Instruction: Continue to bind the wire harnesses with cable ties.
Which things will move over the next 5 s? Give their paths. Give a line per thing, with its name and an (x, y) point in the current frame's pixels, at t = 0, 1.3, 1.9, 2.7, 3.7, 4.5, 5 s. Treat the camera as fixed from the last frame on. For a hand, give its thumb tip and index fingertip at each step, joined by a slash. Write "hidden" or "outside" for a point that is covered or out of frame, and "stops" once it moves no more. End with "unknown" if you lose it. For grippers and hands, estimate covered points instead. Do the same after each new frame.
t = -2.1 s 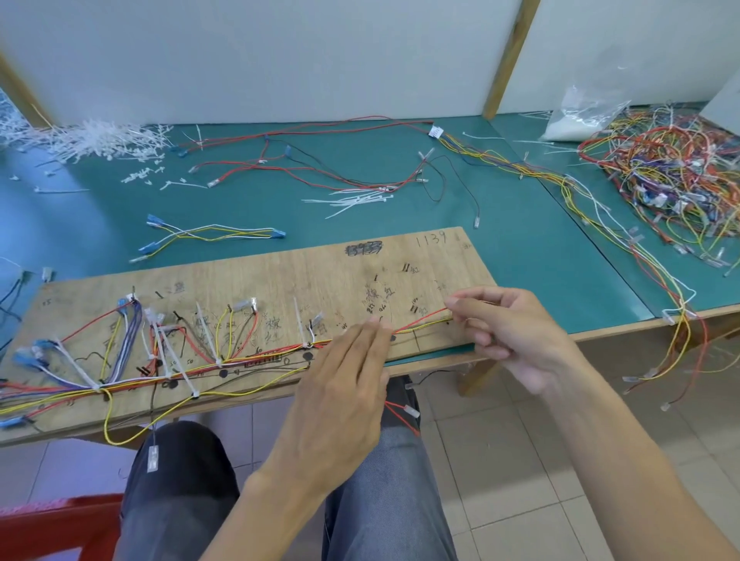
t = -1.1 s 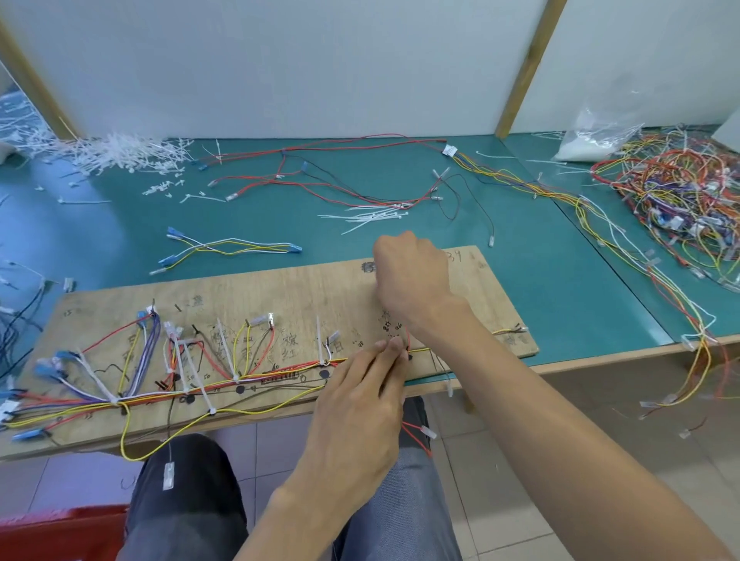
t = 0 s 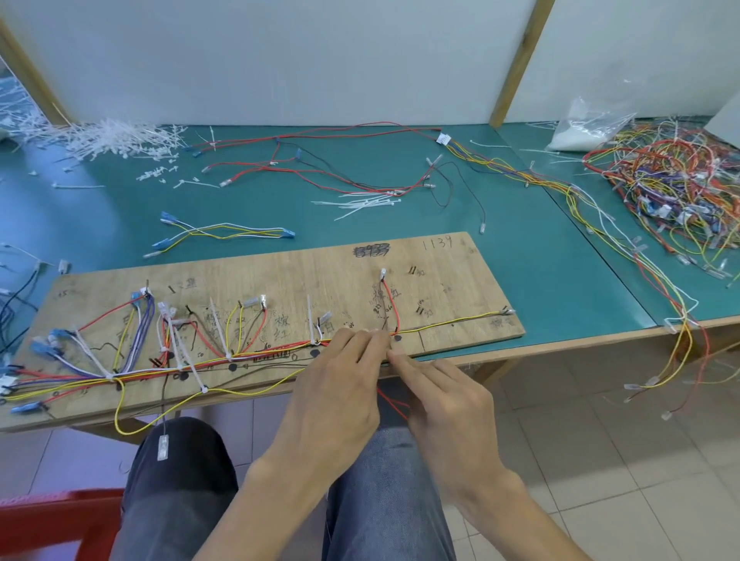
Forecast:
left hand: (362, 381)/(384, 347) (373, 375)/(397, 333) (371, 379)/(396, 336) (352, 376)/(396, 318) (374, 371)/(390, 343) (387, 379)/(390, 329) (383, 382)/(389, 330)
right hand: (425, 403)/(398, 349) (501, 304)/(501, 290) (506, 295)/(509, 287) (396, 409)/(393, 405) (438, 365)/(430, 375) (433, 295)/(443, 276) (410, 266)/(411, 253)

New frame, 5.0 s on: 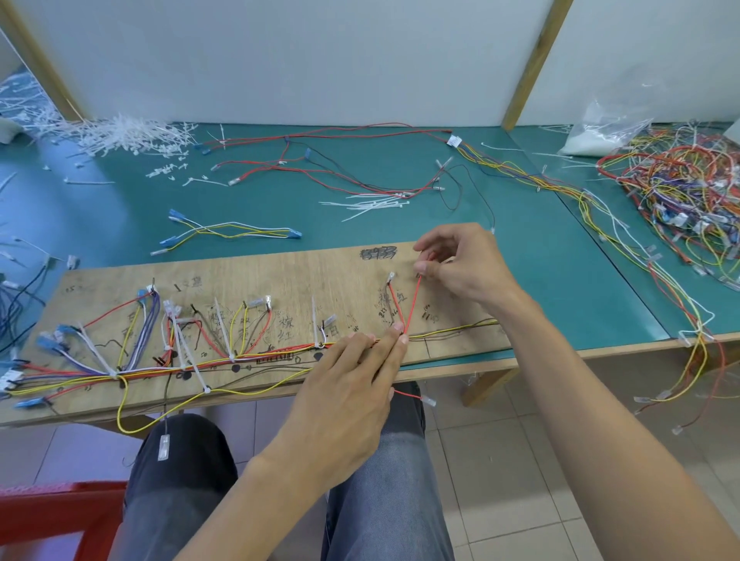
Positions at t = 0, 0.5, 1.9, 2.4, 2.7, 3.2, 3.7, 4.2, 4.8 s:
white cable tie: hidden hidden hidden hidden hidden hidden (365, 215) (390, 243) (407, 314)
left hand: (387, 387)/(395, 335) (392, 380)/(399, 332) (376, 381)/(394, 337) (381, 378)/(392, 338) (385, 375)/(393, 336) (370, 396)/(395, 349) (376, 385)/(404, 343) (376, 366)/(400, 345) (397, 341)/(397, 365)
right hand: (417, 269)/(418, 256) (413, 265)/(407, 259) (435, 309)/(434, 317) (430, 307)/(425, 312) (426, 305)/(426, 306) (403, 241)/(396, 242) (370, 221)/(364, 222) (391, 224)/(390, 219) (423, 296)/(426, 275)

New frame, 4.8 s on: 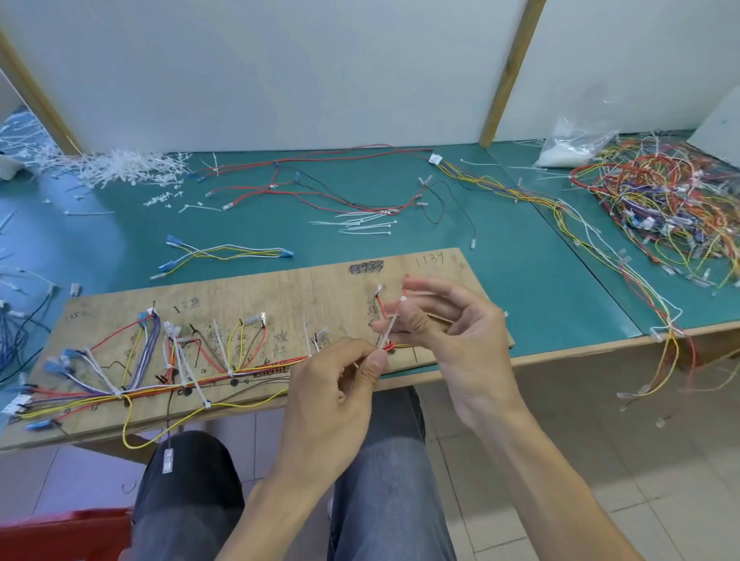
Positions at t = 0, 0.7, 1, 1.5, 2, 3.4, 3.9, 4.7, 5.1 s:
white cable tie: (391, 323) (406, 344) (424, 297) (395, 307) (390, 346) (389, 328) (385, 328) (384, 324) (387, 322)
left hand: (382, 347)/(384, 370) (394, 365)/(402, 376) (378, 359)/(370, 345) (370, 344)/(371, 333) (377, 357)/(379, 348) (393, 323)/(386, 334) (387, 320)/(379, 335) (386, 313)/(381, 327) (392, 315)/(392, 320)
right hand: (403, 305)/(406, 286) (407, 335)/(397, 339) (413, 295)/(414, 290) (390, 308)/(393, 298) (383, 321)/(388, 328) (389, 330)/(389, 325) (382, 339)/(385, 328) stops

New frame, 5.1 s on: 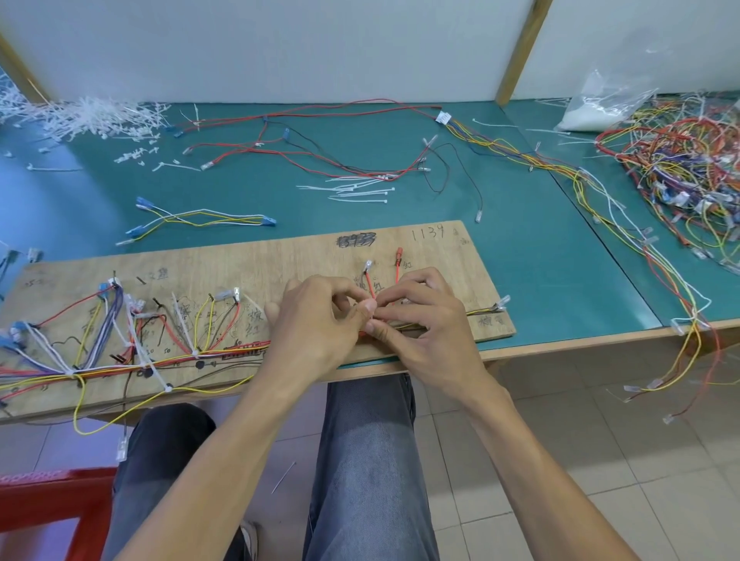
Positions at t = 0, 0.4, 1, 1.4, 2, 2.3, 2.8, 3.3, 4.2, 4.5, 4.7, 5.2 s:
left hand: (378, 297)/(378, 303) (373, 301)/(374, 315) (372, 293)/(375, 303) (373, 270)/(379, 278) (367, 303)/(369, 308) (371, 297)/(372, 301) (371, 329)/(359, 318) (351, 321)/(348, 326) (338, 319)/(351, 317) (338, 326)/(348, 307) (338, 332)/(350, 304) (328, 337)/(348, 305)
right hand: (367, 318)/(368, 312) (367, 317)/(367, 315) (373, 316)/(375, 315) (371, 327)/(375, 326) (373, 325)/(371, 326) (373, 324)/(374, 327) (410, 303)/(412, 286) (456, 310)/(457, 318) (492, 303)/(466, 308) (494, 298)/(472, 302) (486, 290)/(471, 300) (461, 308)/(449, 286)

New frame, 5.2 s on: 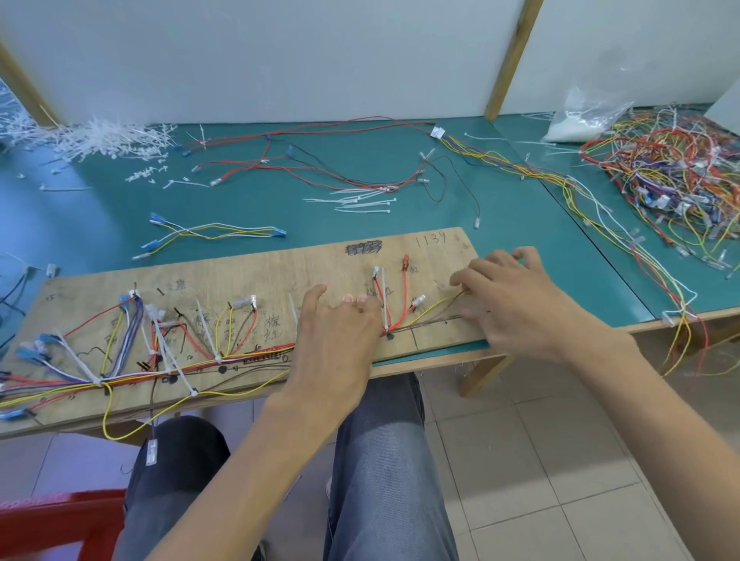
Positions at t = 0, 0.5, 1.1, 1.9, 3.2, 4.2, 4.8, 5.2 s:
white cable tie: (384, 297) (384, 297) (384, 297) (384, 297) (355, 259) (377, 266) (393, 287) (388, 274)
left hand: (344, 339)/(361, 308) (351, 353)/(366, 313) (368, 356)/(366, 325) (372, 334)/(378, 309) (369, 300)/(358, 289) (287, 329)/(284, 330) (286, 367)/(283, 331) (267, 352)/(271, 341)
right hand: (468, 308)/(455, 287) (438, 311)/(402, 308) (396, 277)/(395, 271) (381, 253)/(394, 225) (403, 296)/(434, 250) (316, 316)/(319, 322) (303, 373)/(299, 358) (310, 346)/(295, 347)

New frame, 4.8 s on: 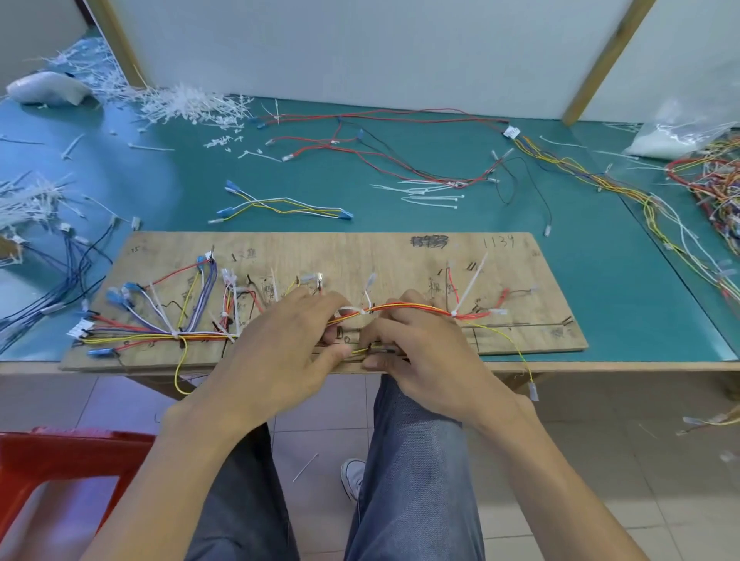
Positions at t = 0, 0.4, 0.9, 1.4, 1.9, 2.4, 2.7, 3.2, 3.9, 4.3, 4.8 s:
multicolored wire harness: (295, 329) (298, 326) (284, 328) (337, 330) (410, 328) (409, 325) (408, 317) (397, 296) (382, 282) (399, 289) (379, 264)
wooden jig board: (330, 296) (330, 296) (331, 297) (384, 296) (451, 297) stops
white cable tie: (469, 285) (469, 270) (471, 261) (540, 288) (617, 269) (530, 204) (599, 287) (563, 424) (571, 335) (556, 346) (526, 364)
left hand: (352, 348)/(354, 312) (337, 331)/(344, 321) (272, 327)/(277, 297) (322, 335)/(320, 307) (384, 331)/(368, 321) (366, 321)/(362, 316) (378, 326)/(367, 319) (358, 300)/(356, 305) (318, 341)/(313, 314) (292, 321)/(303, 312) (263, 249)/(281, 239)
right hand: (365, 356)/(362, 341) (375, 331)/(362, 330) (374, 305)/(363, 305) (415, 308)/(414, 312) (481, 308)/(477, 301) (390, 333)/(409, 317) (413, 315)/(414, 309) (398, 299)/(404, 262) (366, 282)/(383, 234) (363, 279)/(393, 242) (388, 264)/(390, 246)

